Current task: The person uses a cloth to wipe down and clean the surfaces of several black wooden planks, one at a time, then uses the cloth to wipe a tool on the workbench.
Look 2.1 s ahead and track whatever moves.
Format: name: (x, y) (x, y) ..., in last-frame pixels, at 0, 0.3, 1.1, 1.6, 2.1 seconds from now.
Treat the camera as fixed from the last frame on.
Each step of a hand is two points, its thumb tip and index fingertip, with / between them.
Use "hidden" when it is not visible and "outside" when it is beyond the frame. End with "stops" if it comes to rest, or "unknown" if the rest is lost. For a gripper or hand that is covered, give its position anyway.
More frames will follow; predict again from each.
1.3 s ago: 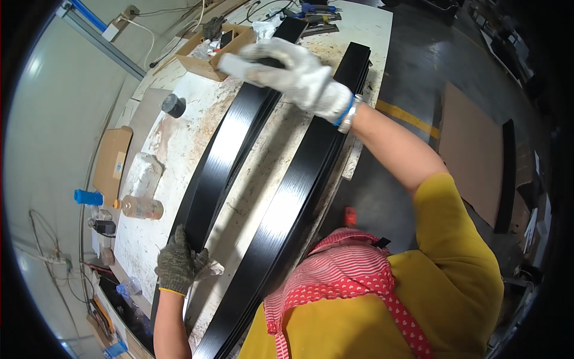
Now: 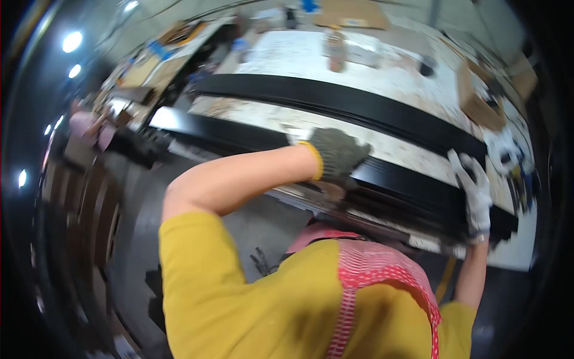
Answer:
small folded white cloth: (456, 163) (458, 149) (520, 220) (510, 236) (513, 236)
left hand: (345, 187)/(358, 154) (335, 178)/(344, 149) (322, 171)/(337, 137) (332, 171)/(341, 145) (323, 173)/(338, 141)
right hand: (461, 174)/(458, 159) (461, 167)/(463, 151) (517, 229)/(524, 213) (511, 241)/(514, 224) (510, 246)/(517, 235)

